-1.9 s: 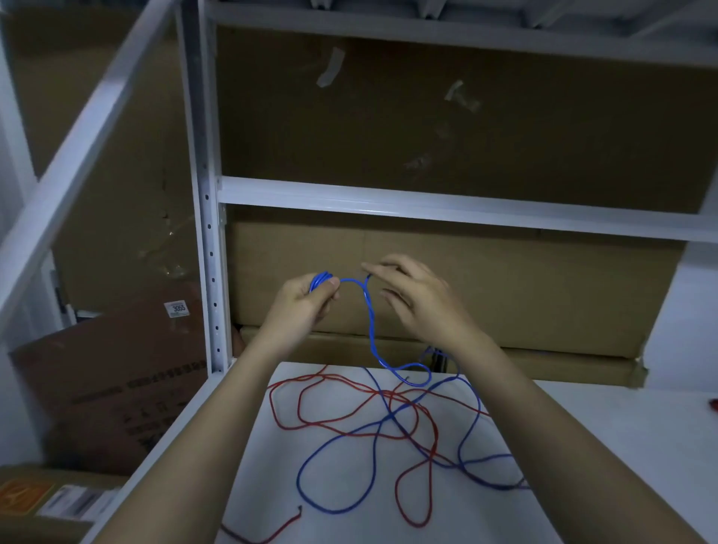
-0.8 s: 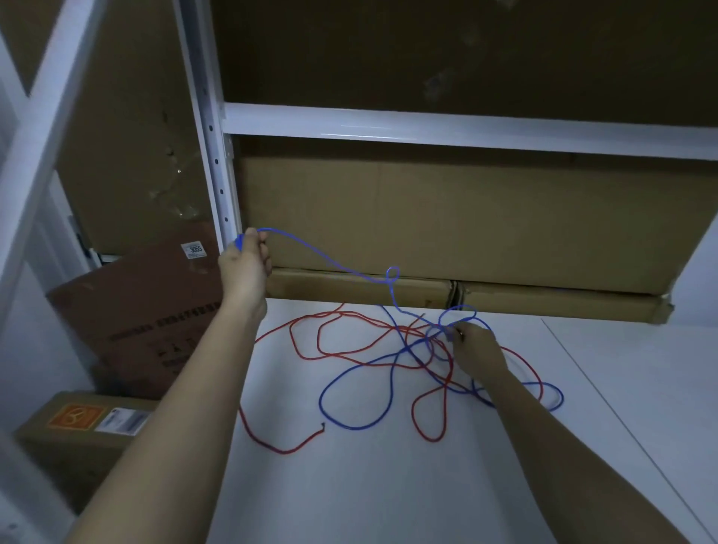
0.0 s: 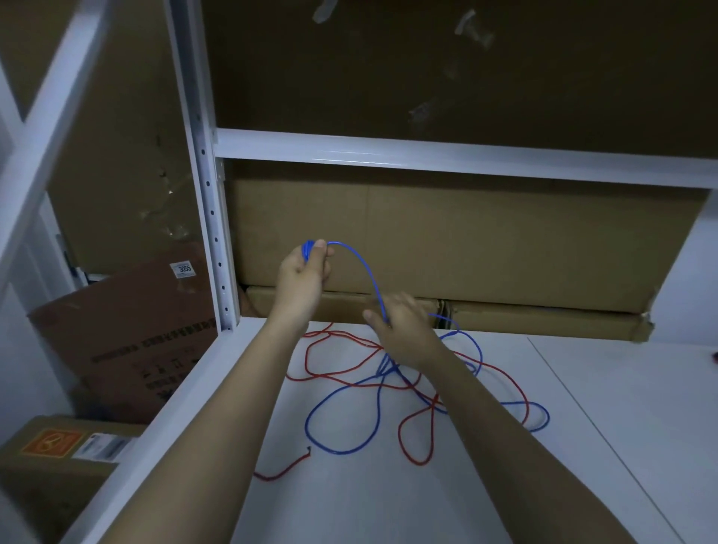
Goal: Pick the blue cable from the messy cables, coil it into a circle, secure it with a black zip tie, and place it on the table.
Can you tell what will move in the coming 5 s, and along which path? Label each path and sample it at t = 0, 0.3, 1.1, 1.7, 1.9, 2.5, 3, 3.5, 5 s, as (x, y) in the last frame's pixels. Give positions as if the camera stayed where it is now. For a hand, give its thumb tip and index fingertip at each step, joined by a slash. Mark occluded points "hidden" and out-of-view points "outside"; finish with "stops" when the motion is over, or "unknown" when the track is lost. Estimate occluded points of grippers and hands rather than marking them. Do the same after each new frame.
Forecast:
blue cable: (309, 249) (294, 263) (329, 288) (321, 315) (321, 311) (328, 281) (322, 243) (319, 221) (324, 215)
left hand: (319, 240)/(333, 255) (307, 254)/(317, 274) (339, 301)/(336, 313) (340, 332)/(313, 335) (332, 321)/(308, 329) (340, 282)/(320, 300) (335, 244)/(322, 268) (333, 221)/(321, 245) (317, 190)/(342, 186)
right hand: (366, 310)/(365, 305) (404, 277)/(409, 305) (358, 334)/(341, 347) (418, 299)/(424, 325) (411, 306)/(413, 324) (373, 290)/(359, 306) (371, 273)/(366, 269) (397, 239)/(373, 241) (346, 256)/(330, 261)

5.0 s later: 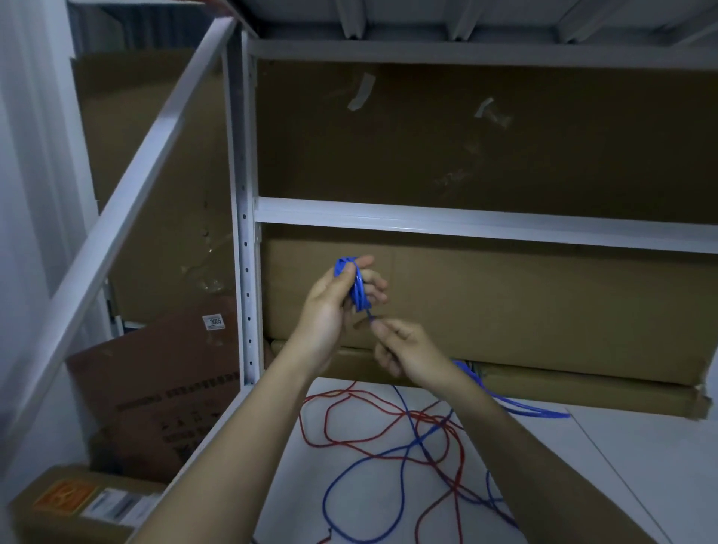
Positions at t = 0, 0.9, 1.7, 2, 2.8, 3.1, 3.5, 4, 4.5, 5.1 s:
blue cable: (356, 285) (376, 369) (288, 313) (315, 312) (321, 328) (338, 343) (380, 367) (344, 354) (302, 328) (323, 311)
left hand: (351, 263)/(374, 259) (392, 369)/(383, 392) (277, 306)/(282, 315) (307, 304)/(316, 317) (304, 306)/(325, 297) (351, 339)/(356, 334) (382, 347)/(386, 384) (353, 356)/(337, 371) (313, 329)/(300, 350) (336, 311)/(324, 334)
right hand: (375, 323)/(360, 328) (405, 364)/(412, 331) (449, 419)/(440, 420) (433, 397)/(418, 380) (382, 378)/(372, 391) (381, 367)/(371, 385) (389, 345)/(379, 349) (412, 337)/(408, 343) (407, 374)/(405, 392) (403, 329)/(398, 335)

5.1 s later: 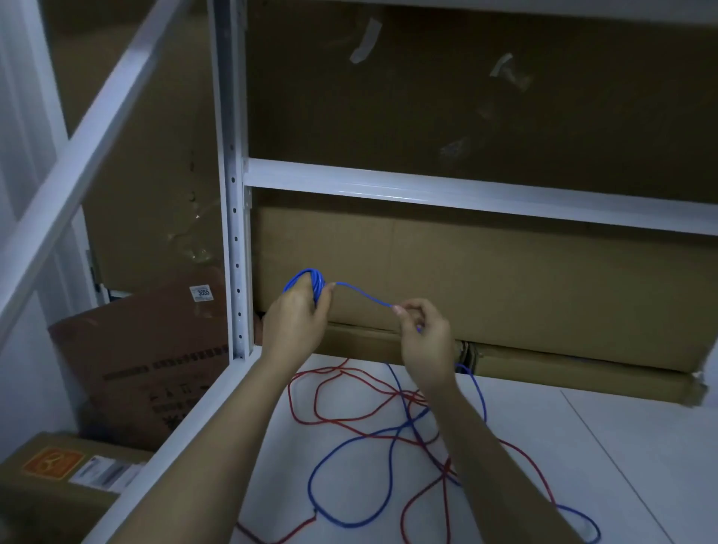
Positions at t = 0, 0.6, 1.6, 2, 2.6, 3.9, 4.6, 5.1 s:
blue cable: (315, 282) (323, 214) (331, 235) (341, 262) (359, 310) (340, 168) (336, 216) (371, 288)
left hand: (330, 282)/(315, 306) (342, 214)/(326, 240) (332, 207)/(347, 210) (349, 277)/(343, 288) (376, 314)/(357, 329) (352, 154)/(354, 180) (296, 180)/(314, 192) (374, 279)/(378, 305)
right hand: (401, 304)/(395, 310) (382, 265)/(390, 281) (361, 262)/(346, 271) (361, 325)/(352, 323) (390, 335)/(386, 332) (446, 187)/(435, 191) (407, 267)/(402, 277) (379, 292)/(374, 304)

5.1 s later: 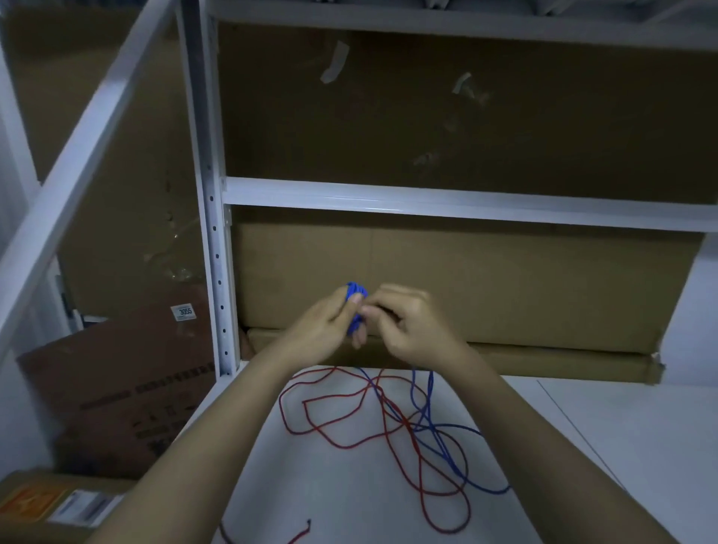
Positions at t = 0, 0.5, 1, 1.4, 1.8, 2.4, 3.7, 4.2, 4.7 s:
blue cable: (356, 298) (319, 303) (305, 262) (331, 253) (339, 313) (332, 330) (264, 391) (302, 359) (251, 354)
left hand: (358, 290)/(363, 314) (336, 301)/(325, 321) (321, 252)/(322, 274) (346, 243)/(346, 268) (348, 295)/(349, 323) (334, 323)/(354, 335) (276, 386)/(258, 411) (314, 357)/(294, 383) (264, 349)/(252, 375)
right hand: (363, 302)/(359, 314) (401, 312)/(387, 307) (416, 336)/(406, 336) (383, 327)/(373, 338) (431, 262)/(429, 271) (345, 400)/(333, 397) (452, 407)/(442, 407) (361, 374)/(353, 382) (445, 397)/(439, 396)

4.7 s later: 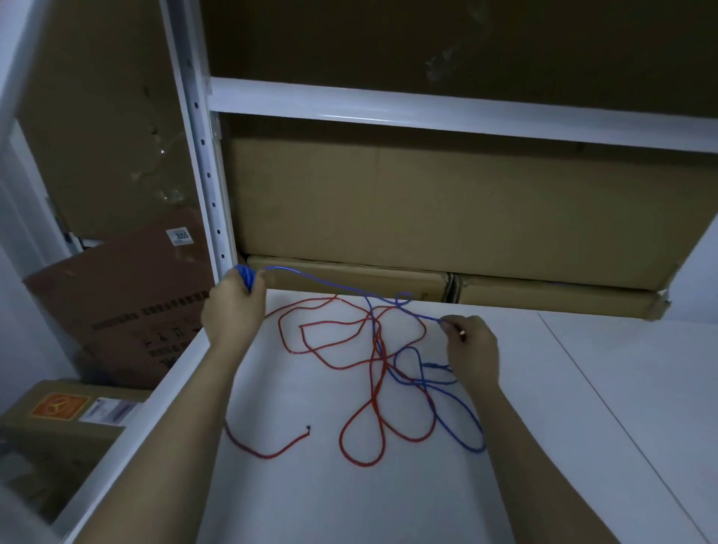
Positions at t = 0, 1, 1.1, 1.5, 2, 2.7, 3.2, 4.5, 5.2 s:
blue cable: (247, 276) (285, 290) (271, 292) (311, 304) (316, 319) (284, 285) (335, 357) (316, 202) (361, 223)
left hand: (260, 271)/(249, 296) (246, 263)/(266, 272) (248, 264)/(260, 273) (323, 308)/(326, 319) (340, 316)/(327, 337) (286, 276)/(306, 287) (348, 341)/(341, 371) (334, 211)/(319, 223) (349, 193)/(363, 227)
right hand: (445, 324)/(439, 323) (378, 309)/(377, 310) (370, 340)/(363, 331) (365, 329)/(358, 325) (417, 281)/(410, 262) (359, 388)/(343, 369) (379, 339)/(366, 342) (423, 258)/(406, 244) (396, 160)/(387, 160)

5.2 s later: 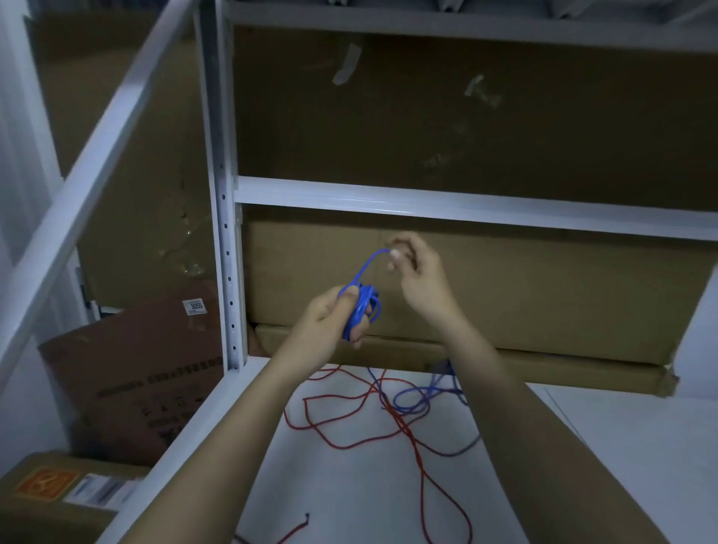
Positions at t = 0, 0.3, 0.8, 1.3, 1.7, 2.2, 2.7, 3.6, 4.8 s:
blue cable: (362, 306) (323, 296) (363, 403) (298, 350) (285, 329) (290, 309) (346, 292) (316, 311) (293, 343)
left hand: (351, 283)/(363, 313) (314, 276)/(337, 289) (382, 418)/(353, 418) (312, 338)/(312, 369) (284, 310)/(291, 336) (298, 293)/(306, 317) (338, 260)/(350, 302) (320, 303)/(334, 324) (281, 318)/(303, 338)
right hand: (393, 250)/(385, 251) (358, 353)/(350, 373) (385, 392)/(378, 395) (441, 372)/(438, 370) (421, 372)/(418, 374) (394, 349)/(375, 365) (425, 218)/(415, 227) (336, 384)/(327, 382) (399, 399)/(390, 402)

